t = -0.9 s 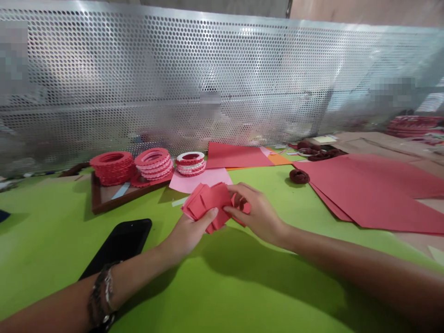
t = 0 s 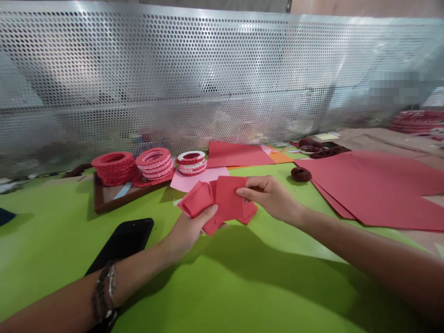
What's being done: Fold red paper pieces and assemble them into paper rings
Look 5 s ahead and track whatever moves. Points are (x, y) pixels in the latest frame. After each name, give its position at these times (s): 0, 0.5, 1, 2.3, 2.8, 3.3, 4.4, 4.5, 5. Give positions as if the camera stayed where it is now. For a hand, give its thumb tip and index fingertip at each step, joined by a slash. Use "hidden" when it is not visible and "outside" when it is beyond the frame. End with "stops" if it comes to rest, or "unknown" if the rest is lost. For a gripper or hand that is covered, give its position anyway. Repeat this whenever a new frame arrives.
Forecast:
bunch of red paper pieces: (202, 205) (199, 205) hidden (198, 197) (213, 212) (214, 211) (207, 206) stops
red paper piece: (230, 197) (227, 205) (223, 205) (240, 194) hidden hidden hidden hidden hidden
right hand: (236, 191)/(246, 202) (231, 197)/(240, 206) (235, 195)/(239, 195) (239, 187)/(243, 194) (232, 195)/(231, 190) (234, 195)/(243, 207) (225, 204)/(239, 209) (226, 203)/(240, 209) (232, 195)/(242, 207)

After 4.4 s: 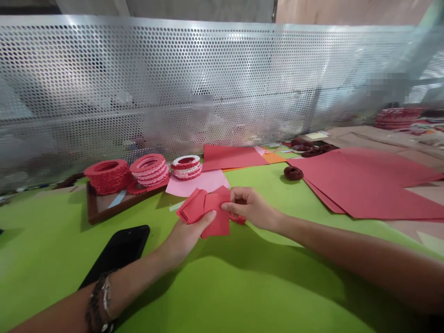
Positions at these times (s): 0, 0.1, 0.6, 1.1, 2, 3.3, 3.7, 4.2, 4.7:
bunch of red paper pieces: (203, 209) (203, 209) (202, 210) (191, 200) (205, 216) (198, 208) stops
red paper piece: hidden (220, 203) (222, 204) (237, 194) hidden hidden hidden hidden hidden
left hand: (217, 209)/(217, 203) (217, 211)/(218, 203) (216, 208)/(218, 204) (199, 196)/(201, 193) (207, 205)/(221, 207) (213, 210)/(215, 202) (216, 210)/(219, 205) (214, 210)/(214, 206) (214, 211)/(215, 208)
right hand: (220, 206)/(235, 210) (221, 205)/(236, 210) (227, 197)/(237, 208) (237, 188)/(252, 194) (237, 194)/(244, 198) (226, 197)/(238, 203) (224, 199)/(228, 207) (230, 195)/(233, 182) (233, 191)/(235, 185)

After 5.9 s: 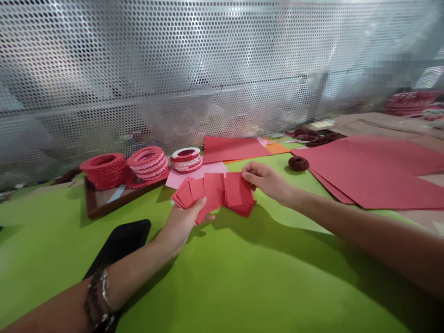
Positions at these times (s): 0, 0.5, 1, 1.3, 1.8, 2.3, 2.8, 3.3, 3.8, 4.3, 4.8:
bunch of red paper pieces: (198, 194) (203, 196) (205, 200) (207, 201) (197, 201) (193, 201) (194, 203) (195, 204) (198, 198) (207, 205) (212, 211)
red paper piece: hidden hidden hidden hidden (225, 197) (227, 203) (229, 213) (230, 218) (227, 232) hidden hidden
left hand: (208, 198)/(207, 191) (213, 200)/(213, 193) (220, 206)/(220, 197) (221, 208)/(222, 201) (218, 204)/(218, 201) (217, 201)/(216, 204) (220, 204)/(221, 199) (222, 211)/(222, 200) (211, 201)/(215, 198) (220, 207)/(221, 203) (220, 204)/(225, 211)
right hand: (243, 175)/(245, 178) (230, 186)/(236, 196) (224, 194)/(229, 194) (226, 195)/(241, 202) (230, 190)/(239, 202) (231, 193)/(242, 204) (231, 200)/(237, 211) (232, 204)/(233, 209) (225, 210)/(220, 200) (230, 188)/(229, 189) (231, 194)/(228, 184)

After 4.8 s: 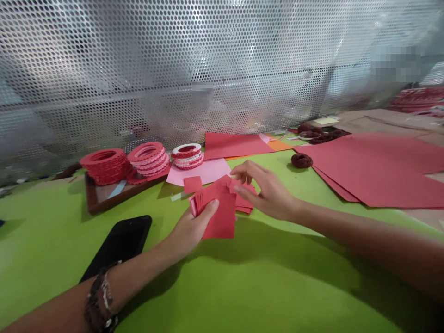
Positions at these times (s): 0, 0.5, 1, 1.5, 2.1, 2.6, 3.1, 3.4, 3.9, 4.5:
bunch of red paper pieces: (214, 208) (206, 201) (191, 191) (207, 201) (207, 199) (202, 200) (201, 198) (190, 193) (196, 194) (209, 203)
red paper piece: hidden (226, 199) (234, 184) (244, 193) hidden hidden hidden hidden hidden hidden
red paper piece: hidden hidden hidden hidden hidden (229, 204) (231, 213) (233, 199) (245, 189) hidden
left hand: (222, 201)/(228, 209) (214, 195)/(218, 193) (199, 184)/(197, 181) (218, 198)/(216, 193) (216, 195)/(217, 194) (219, 200)/(223, 193) (219, 203)/(222, 204) (200, 188)/(203, 184) (213, 192)/(218, 192) (219, 199)/(224, 198)
right hand: (233, 191)/(231, 181) (231, 190)/(235, 188) (242, 178)/(248, 187) (237, 185)/(235, 178) (232, 190)/(243, 201) (231, 192)/(237, 198) (230, 197)/(246, 203) (235, 186)/(237, 193) (243, 178)/(250, 184) (231, 189)/(239, 200)

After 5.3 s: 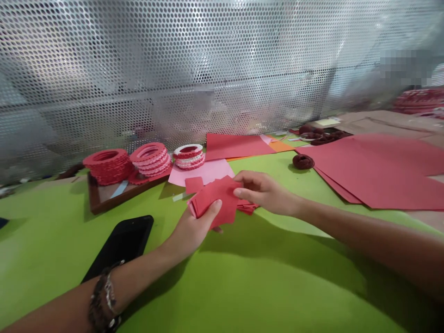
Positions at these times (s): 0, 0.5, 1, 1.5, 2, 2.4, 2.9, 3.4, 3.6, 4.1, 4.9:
bunch of red paper pieces: (212, 201) (210, 204) (210, 203) (212, 202) (210, 205) (211, 198) (211, 199) (209, 199) (209, 198) (208, 199) (203, 192)
red paper piece: (228, 195) (251, 192) hidden hidden hidden hidden hidden hidden hidden hidden hidden
red paper piece: hidden hidden hidden (245, 196) (254, 193) hidden hidden hidden hidden hidden hidden
red paper piece: hidden hidden hidden hidden hidden (223, 218) (225, 230) stops
red paper piece: hidden hidden hidden hidden hidden hidden hidden (229, 194) (227, 194) (230, 195) (253, 193)
right hand: (234, 187)/(235, 191) (247, 183)/(253, 182) (231, 191)/(239, 198) (237, 185)/(240, 184) (246, 185)/(256, 188) (226, 199)/(232, 194) (227, 198)/(244, 203) (236, 187)/(245, 200) (237, 186)/(246, 203) (234, 187)/(246, 199) (246, 184)/(259, 187)

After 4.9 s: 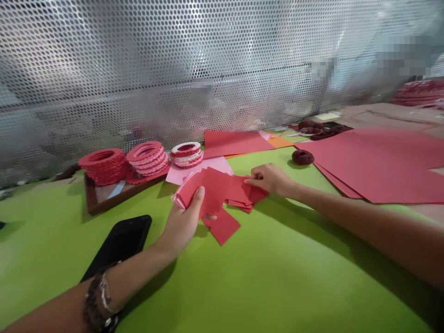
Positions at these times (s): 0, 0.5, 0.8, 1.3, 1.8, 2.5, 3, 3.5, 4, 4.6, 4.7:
bunch of red paper pieces: (201, 191) (201, 195) (196, 192) (199, 197) (205, 202) (208, 201) (209, 201) (209, 202) (211, 204) (208, 199) (206, 198)
red paper piece: hidden (225, 195) (232, 184) hidden hidden hidden hidden hidden hidden hidden hidden
red paper piece: hidden hidden hidden (224, 195) (251, 189) hidden hidden hidden hidden hidden hidden
left hand: (204, 185)/(208, 187) (214, 192)/(215, 188) (206, 186)/(207, 185) (216, 195)/(218, 199) (216, 195)/(225, 199) (225, 201)/(226, 198) (225, 200)/(228, 198) (223, 198)/(229, 202) (225, 201)/(226, 211) (218, 195)/(219, 193) (218, 195)/(218, 191)
right hand: (245, 181)/(258, 184) (229, 187)/(241, 196) (239, 174)/(252, 186) (232, 184)/(239, 190) (247, 182)/(255, 182) (223, 196)/(236, 202) (228, 191)/(236, 201) (230, 193)/(221, 183) (230, 193)/(224, 193) (231, 188)/(231, 189) (230, 192)/(234, 197)

